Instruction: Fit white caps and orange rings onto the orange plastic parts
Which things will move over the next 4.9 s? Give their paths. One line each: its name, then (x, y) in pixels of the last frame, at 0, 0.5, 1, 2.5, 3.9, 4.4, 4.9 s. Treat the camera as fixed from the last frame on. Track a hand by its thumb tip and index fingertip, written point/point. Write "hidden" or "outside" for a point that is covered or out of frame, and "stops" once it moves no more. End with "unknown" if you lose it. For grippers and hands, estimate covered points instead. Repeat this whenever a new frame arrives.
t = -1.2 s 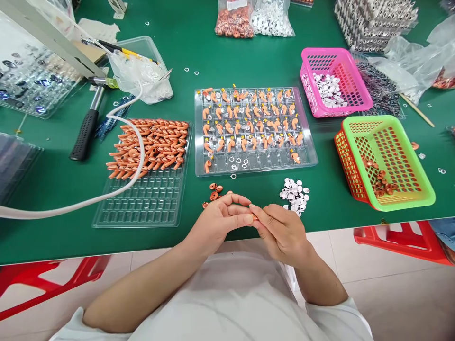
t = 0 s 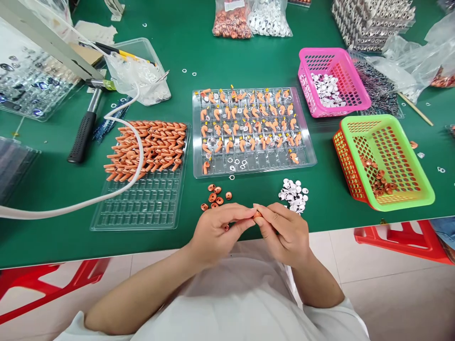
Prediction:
left hand: (255, 222)/(258, 218) (258, 224)/(249, 215) (257, 224)/(249, 217) (255, 222)/(256, 214) (251, 223)/(260, 221) (257, 226)/(254, 218) (256, 223)/(256, 220)
right hand: (261, 220)/(250, 207) (262, 224)/(250, 212) (260, 226)/(251, 212) (261, 222)/(258, 206) (259, 216)/(256, 219) (259, 228)/(252, 221) (258, 230)/(248, 218)

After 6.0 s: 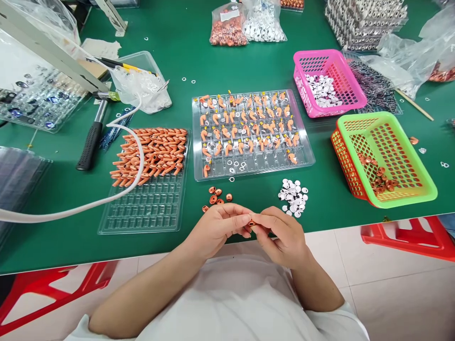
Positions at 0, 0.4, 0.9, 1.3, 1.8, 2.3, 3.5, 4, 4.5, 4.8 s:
orange plastic earbud part: (251, 224) (253, 224) (252, 222) (252, 223) (252, 224) (253, 224) (249, 226) (246, 228) (244, 218) (251, 212)
left hand: (253, 217)/(256, 218) (254, 217)/(256, 218) (252, 216)/(256, 219) (252, 218)/(255, 220) (251, 219)/(253, 221) (251, 217)/(250, 221) (258, 239)/(257, 214) (255, 240)/(254, 218) (254, 229)/(251, 208) (251, 222)/(250, 212)
right hand: (258, 228)/(249, 221) (257, 225)/(250, 219) (255, 227)/(250, 217) (252, 228)/(249, 218) (252, 229)/(248, 217) (255, 230)/(248, 212) (257, 234)/(248, 217) (255, 236)/(245, 219) (251, 225)/(240, 213) (255, 213)/(250, 212)

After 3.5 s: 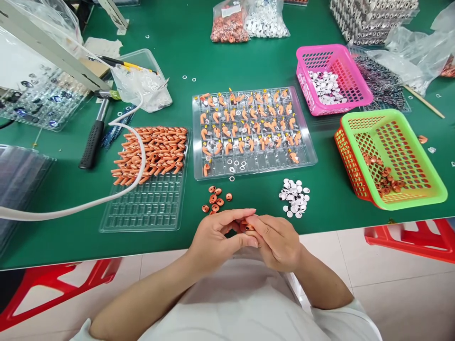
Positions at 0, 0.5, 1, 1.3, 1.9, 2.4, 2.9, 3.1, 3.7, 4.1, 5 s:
orange plastic earbud part: (248, 226) (245, 228) (243, 219) (251, 212) (149, 186) (139, 181) (139, 178) (136, 177) hidden hidden hidden
orange plastic earbud part with yellow tab: (294, 157) (294, 157) (294, 157) (294, 157) (294, 157) (294, 157) (294, 157) (294, 157) (294, 157) (296, 156) (257, 216)
left hand: (257, 240)/(256, 215) (254, 241)/(253, 218) (253, 230)/(251, 208) (250, 223)/(249, 212) (147, 189)/(153, 185) (146, 183)/(149, 186) (146, 180)/(147, 181) (150, 181)/(148, 181) (223, 204)/(225, 199) (231, 207)/(235, 205) (251, 221)/(250, 218)
right hand: (256, 235)/(247, 217) (254, 237)/(244, 220) (250, 225)/(238, 213) (255, 214)/(250, 212) (253, 221)/(248, 224) (252, 217)/(245, 220) (254, 216)/(247, 218) (253, 217)/(246, 221) (299, 178)/(294, 172) (295, 158)/(294, 160) (262, 224)/(257, 219)

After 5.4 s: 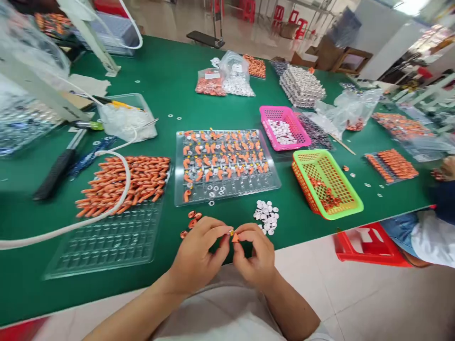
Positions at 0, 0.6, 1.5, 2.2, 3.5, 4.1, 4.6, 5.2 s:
orange plastic earbud part with yellow tab: (234, 236) (232, 236) (238, 236) (237, 235) (231, 251) (230, 266) (249, 270) (247, 287)
left hand: (225, 235)/(233, 234) (222, 236)/(228, 235) (226, 238)/(229, 240) (229, 237)/(233, 234) (213, 235)/(218, 238) (204, 183)/(209, 185) (212, 225)/(217, 223) (253, 218)/(252, 221)
right hand: (238, 244)/(235, 243) (234, 244)/(235, 237) (236, 239)/(231, 236) (237, 228)/(237, 234) (225, 243)/(231, 250) (222, 256)/(228, 261) (243, 263)/(247, 267) (244, 285)/(248, 289)

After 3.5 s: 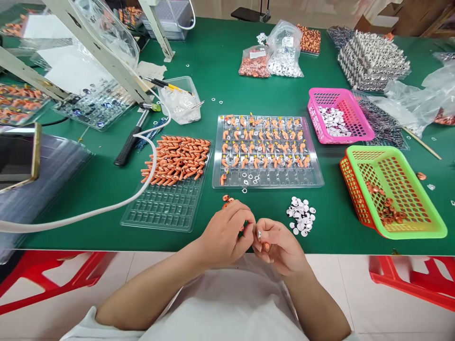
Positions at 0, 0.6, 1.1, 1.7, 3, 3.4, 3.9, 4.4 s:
orange plastic earbud part with yellow tab: (264, 243) (262, 258) (282, 269) (277, 284) (273, 249) (263, 246) (264, 242) (266, 235)
left hand: (248, 223)/(252, 227) (240, 169)/(244, 172) (246, 213)/(250, 211) (286, 215)/(285, 217) (262, 226)/(262, 218) (257, 222)/(259, 221) (261, 233)/(262, 221) (258, 232)/(267, 228)
right hand: (258, 234)/(263, 242) (255, 246)/(260, 252) (276, 259)/(279, 264) (274, 280)/(277, 286) (279, 246)/(276, 252) (269, 244)/(265, 249) (269, 240)/(265, 245) (270, 231)/(271, 241)

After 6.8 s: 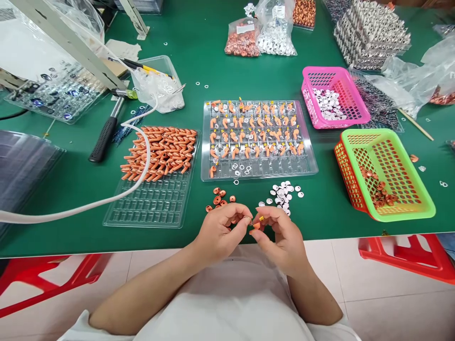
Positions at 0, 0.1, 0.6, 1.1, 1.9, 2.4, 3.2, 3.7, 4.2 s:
orange ring: (216, 190) (216, 190) (216, 190) (216, 190) (217, 190) (217, 192) (256, 207) (250, 204) (251, 215)
left hand: (250, 218)/(251, 224) (249, 217)/(250, 223) (252, 220)/(256, 222) (256, 227)/(262, 223) (214, 190)/(221, 189) (217, 196)/(218, 195) (258, 214)/(258, 214) (250, 211)/(252, 203) (252, 218)/(256, 214)
right hand: (256, 232)/(257, 213) (258, 231)/(260, 210) (264, 233)/(265, 228) (262, 231)/(262, 227) (263, 230)/(260, 231) (264, 226)/(261, 229) (267, 226)/(264, 227) (258, 235)/(254, 236) (263, 217)/(261, 224)

